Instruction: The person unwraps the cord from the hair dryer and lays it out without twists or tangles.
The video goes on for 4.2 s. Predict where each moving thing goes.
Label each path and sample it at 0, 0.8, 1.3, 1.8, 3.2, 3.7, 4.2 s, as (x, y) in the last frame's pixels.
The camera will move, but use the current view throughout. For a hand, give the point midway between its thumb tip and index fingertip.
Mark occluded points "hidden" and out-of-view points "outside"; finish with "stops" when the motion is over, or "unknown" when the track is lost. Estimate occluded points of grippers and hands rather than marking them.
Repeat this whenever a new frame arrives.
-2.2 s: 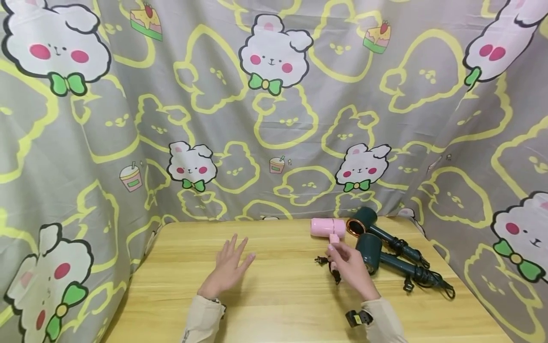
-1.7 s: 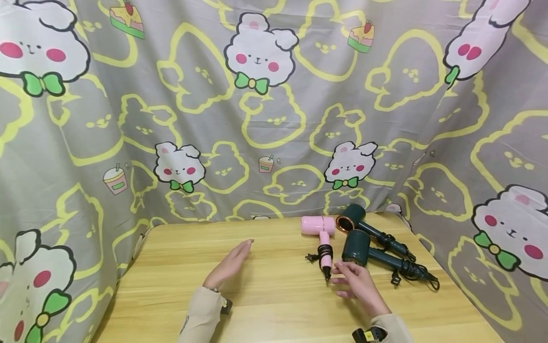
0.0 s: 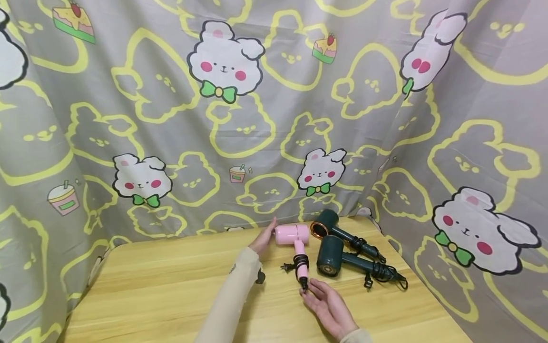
pink hair dryer with black cord: (298, 243) (295, 251) (295, 253) (289, 255) (236, 257) (229, 255) (224, 260)
left hand: (277, 222) (273, 233) (273, 240) (266, 247) (216, 258) (208, 258) (211, 266)
right hand: (314, 282) (319, 281) (324, 278) (323, 270) (280, 255) (272, 250) (269, 250)

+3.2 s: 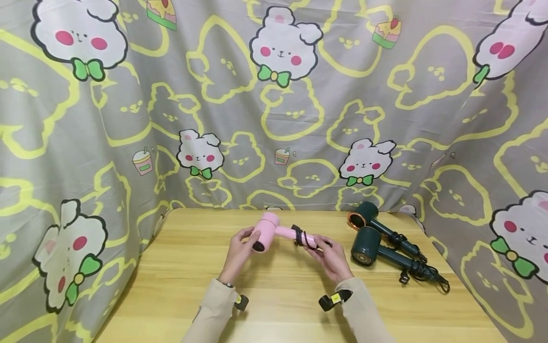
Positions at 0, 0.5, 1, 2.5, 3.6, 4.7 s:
pink hair dryer with black cord: (277, 231) (272, 228) (268, 232) (259, 239) (266, 248) (265, 248)
left hand: (258, 231) (252, 229) (254, 237) (255, 252) (263, 261) (262, 262)
right hand: (315, 238) (308, 232) (305, 232) (297, 236) (299, 234) (295, 237)

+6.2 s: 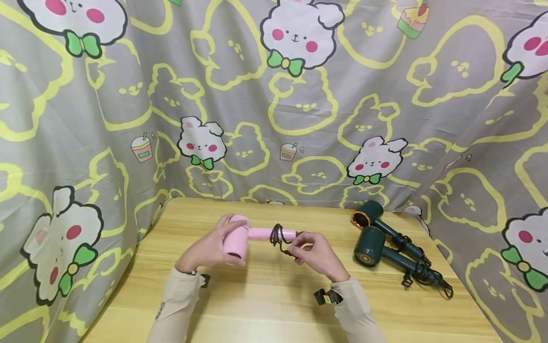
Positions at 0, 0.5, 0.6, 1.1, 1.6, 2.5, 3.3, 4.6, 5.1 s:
right hand: (289, 252) (290, 259) (290, 260) (290, 260) (296, 253) (303, 245) (312, 238) (306, 250) (302, 259)

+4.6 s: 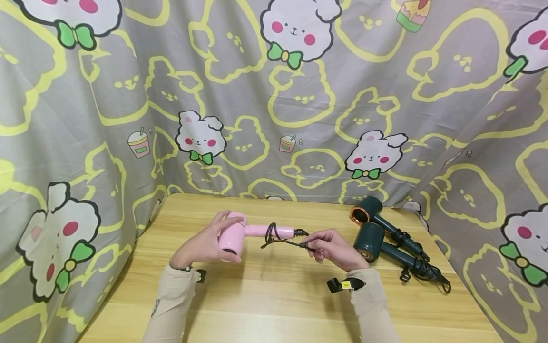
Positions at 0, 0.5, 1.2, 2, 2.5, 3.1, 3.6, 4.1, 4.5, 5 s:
right hand: (306, 246) (302, 255) (298, 256) (302, 249) (306, 242) (312, 230) (314, 224) (313, 223) (310, 227) (303, 235)

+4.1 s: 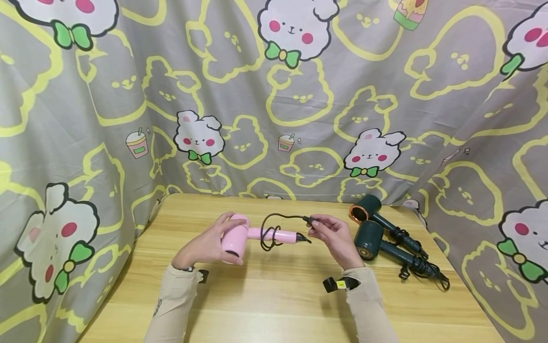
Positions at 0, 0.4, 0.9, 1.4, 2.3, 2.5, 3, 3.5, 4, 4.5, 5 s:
right hand: (312, 222) (309, 226) (302, 234) (294, 253) (294, 268) (295, 267) (297, 263) (300, 253) (304, 248) (312, 237) (314, 231)

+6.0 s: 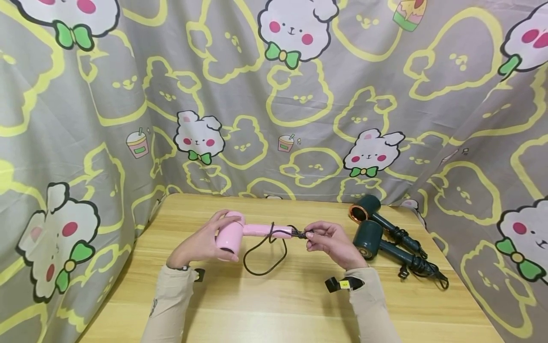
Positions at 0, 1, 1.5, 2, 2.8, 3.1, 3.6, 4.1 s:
right hand: (306, 235) (302, 251) (303, 259) (304, 254) (314, 231) (315, 225) (306, 232) (291, 258)

